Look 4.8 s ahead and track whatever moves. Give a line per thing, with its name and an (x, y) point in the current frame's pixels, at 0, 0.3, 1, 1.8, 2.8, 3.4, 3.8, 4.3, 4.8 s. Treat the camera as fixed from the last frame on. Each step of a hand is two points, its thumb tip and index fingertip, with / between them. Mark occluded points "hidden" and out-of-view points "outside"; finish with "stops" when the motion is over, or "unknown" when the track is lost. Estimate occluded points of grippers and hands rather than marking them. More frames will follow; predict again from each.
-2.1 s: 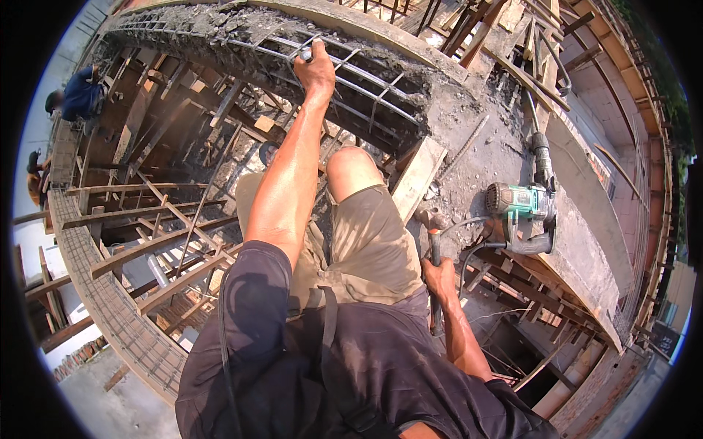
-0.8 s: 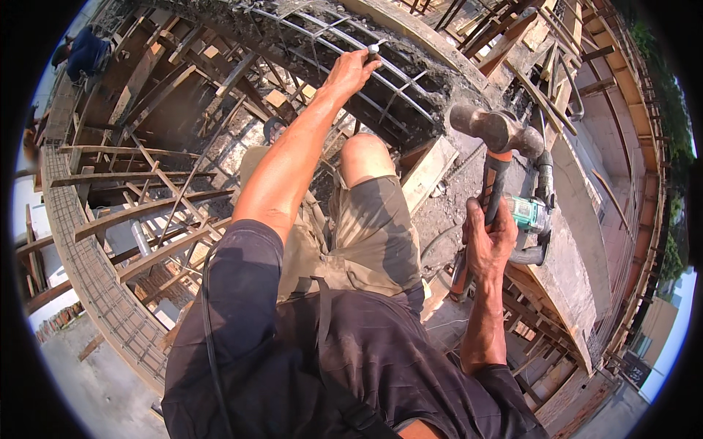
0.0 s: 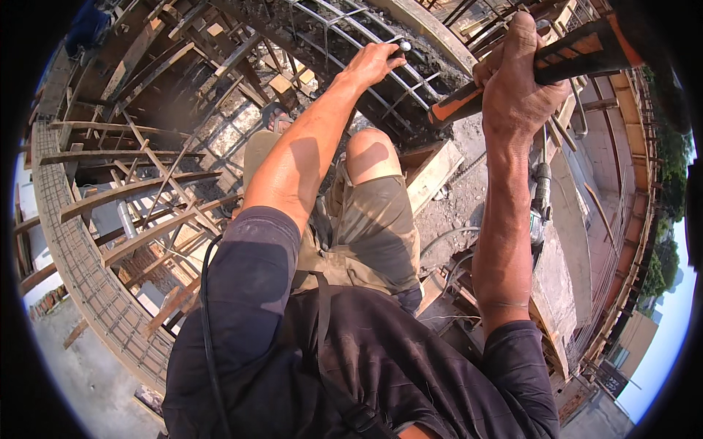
ball-peen hammer with black and orange handle: (560, 61) (432, 111) (532, 54) hidden (430, 142) (445, 250) (444, 247) (442, 245) (438, 247)
steel hand chisel: (393, 54) (390, 55) (381, 57) hidden (380, 69) (404, 90) (391, 81) (365, 59) (368, 52)
left hand: (405, 61)/(398, 54) (407, 61)/(396, 57) (397, 64)/(390, 57) (404, 60)/(401, 47) (399, 71)/(385, 59) (419, 89)/(406, 83) (400, 84)/(392, 81) (385, 66)/(375, 64) (385, 53)/(373, 55)
right hand: (502, 35)/(490, 71) (413, 116)/(421, 135) (481, 44)/(500, 81) unknown

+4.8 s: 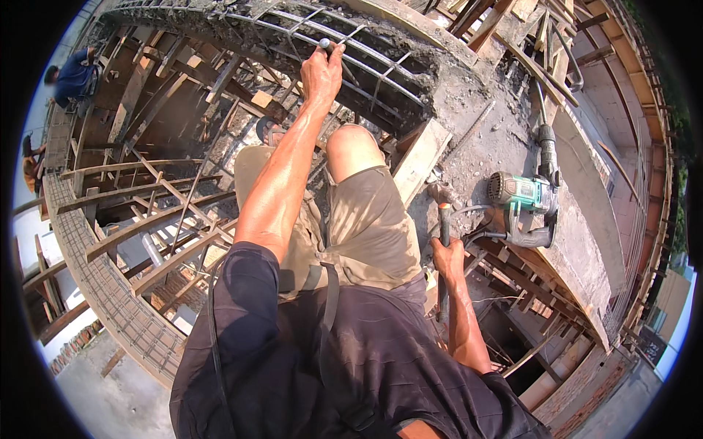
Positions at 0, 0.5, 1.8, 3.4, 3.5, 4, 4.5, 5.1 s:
ball-peen hammer with black and orange handle: (445, 233) (444, 238) outside (449, 249) (452, 248) stops
steel hand chisel: (326, 50) (344, 42) (340, 31) (270, 64) (267, 72) (318, 110) (314, 119) (326, 138)
left hand: (342, 47)/(334, 52) (357, 39)/(348, 37) (350, 34)/(342, 34) (280, 54)/(280, 57) (274, 66)/(276, 68) (327, 108)/(324, 108) (306, 135)/(323, 109) (321, 151)/(320, 157)
right hand: (435, 239)/(438, 251) (433, 240)/(436, 250) outside/(405, 3) (438, 253)/(440, 263) stops

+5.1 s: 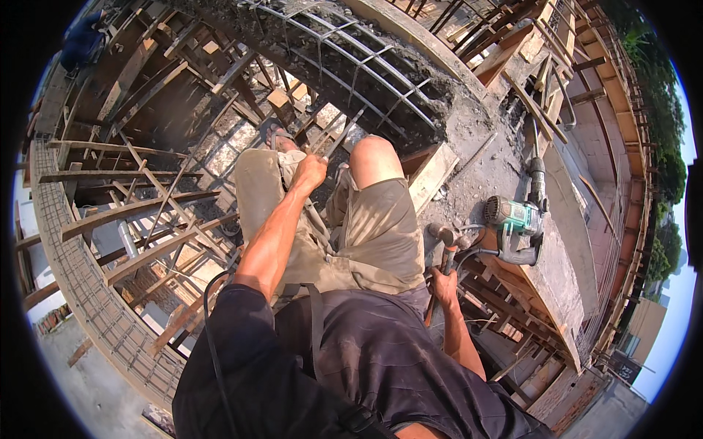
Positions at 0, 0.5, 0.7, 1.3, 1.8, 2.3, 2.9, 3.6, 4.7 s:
ball-peen hammer with black and orange handle: (447, 263) (446, 261) (449, 262) (449, 260) (451, 258) (451, 260) (452, 258) (484, 213) (497, 178)
steel hand chisel: (333, 147) (332, 161) (337, 153) (328, 156) (316, 148) (322, 151) (342, 153) (407, 112) (402, 103)
left hand: (327, 159)/(324, 165) (327, 181)/(327, 188) (330, 170)/(330, 175) (326, 173)/(325, 176) (319, 163)/(318, 168) (320, 163)/(319, 169) (341, 165)/(340, 173) (399, 103)/(407, 102) (393, 93)/(401, 94)
right hand: (430, 269)/(434, 274) (430, 266)/(432, 271) (432, 267)/(433, 273) (432, 266)/(435, 271) (434, 266)/(436, 271) (433, 265)/(438, 272) (437, 262)/(442, 273) (466, 214)/(469, 225) (474, 175)/(475, 179)

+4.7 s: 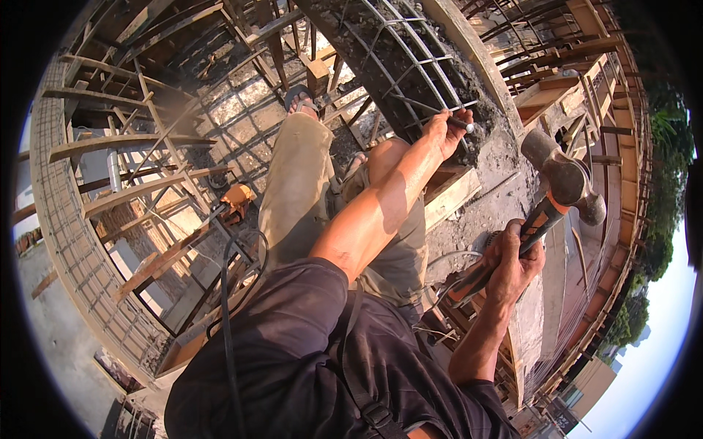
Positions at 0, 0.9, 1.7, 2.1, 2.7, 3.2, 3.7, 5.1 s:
ball-peen hammer with black and orange handle: (531, 233) (481, 178) (566, 204) (473, 181) (481, 179) (470, 182) (491, 229) (485, 189)
steel hand chisel: (449, 120) (444, 103) (441, 105) (437, 102) (433, 101) (433, 98) (417, 150) (432, 114)
left hand: (444, 107)/(452, 111) (441, 96)/(451, 96) (434, 96)/(446, 93) (432, 92)/(444, 92) (426, 89)/(439, 88) (431, 90)/(440, 92) (419, 144)/(420, 149) (427, 99)/(435, 105)
right hand: (513, 223)/(510, 225) (466, 171)/(470, 193) (538, 169)/(533, 202) (459, 176)/(459, 194) (465, 169)/(468, 190) (456, 189)/(459, 203) (475, 230)/(478, 243) (469, 186)/(472, 204)

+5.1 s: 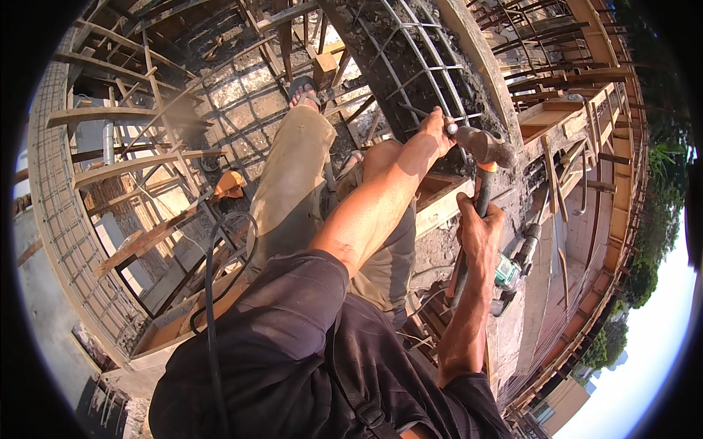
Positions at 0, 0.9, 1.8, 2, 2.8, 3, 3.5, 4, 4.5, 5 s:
ball-peen hammer with black and orange handle: (482, 203) (483, 239) (463, 275) (461, 280) (477, 213) (515, 243) (477, 222) (508, 258) (481, 205) (472, 209)
steel hand chisel: (436, 122) (422, 131) (437, 166) (439, 164) (449, 109) (456, 113) (436, 120) (443, 113) (446, 109) (449, 100)
left hand: (433, 106)/(441, 114) (428, 120)/(430, 124) (450, 163)/(449, 175) (454, 160)/(451, 175) (457, 100)/(463, 116) (456, 97)/(464, 111) (443, 102)/(447, 114) (443, 105)/(453, 115) (444, 101)/(455, 108) (442, 89)/(455, 97)
right hand: (467, 198)/(467, 216) (464, 234)/(466, 249) (446, 270)/(447, 285) (442, 274)/(442, 290) (463, 204)/(463, 225) (495, 221)/(489, 245) (459, 216)/(460, 238) (489, 238)/(485, 260) (472, 199)/(472, 221) (458, 204)/(458, 222)

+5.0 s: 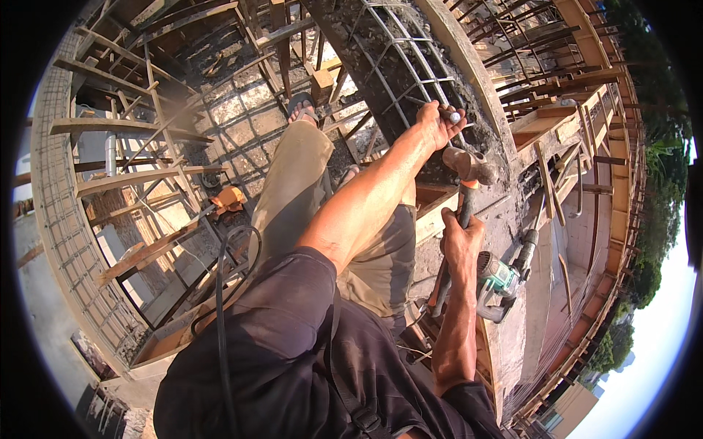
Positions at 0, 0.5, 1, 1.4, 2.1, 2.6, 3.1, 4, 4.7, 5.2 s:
ball-peen hammer with black and orange handle: (465, 214) (472, 194) (545, 227) (564, 231) (480, 237) (546, 267) (557, 232) (480, 183) (475, 188) (472, 179)
steel hand chisel: (439, 110) (447, 110) (451, 110) (449, 108) (424, 148) (440, 131) (441, 120) (448, 109) (444, 100) (440, 100)
left hand: (433, 100)/(445, 107) (438, 98)/(453, 107) (442, 98)/(455, 106) (441, 97)/(453, 105) (426, 133)/(430, 138) (443, 123)/(447, 126) (439, 110)/(446, 115) (440, 98)/(450, 100) (438, 90)/(448, 96) (438, 90)/(448, 94)
right hand: (451, 210)/(452, 228) (462, 193)/(465, 208) (534, 193)/(522, 212) (547, 198)/(537, 217) (463, 232)/(464, 249) (526, 237)/(520, 259) (536, 198)/(528, 223) (464, 175)/(467, 195) (460, 182)/(468, 197) (461, 176)/(464, 190)

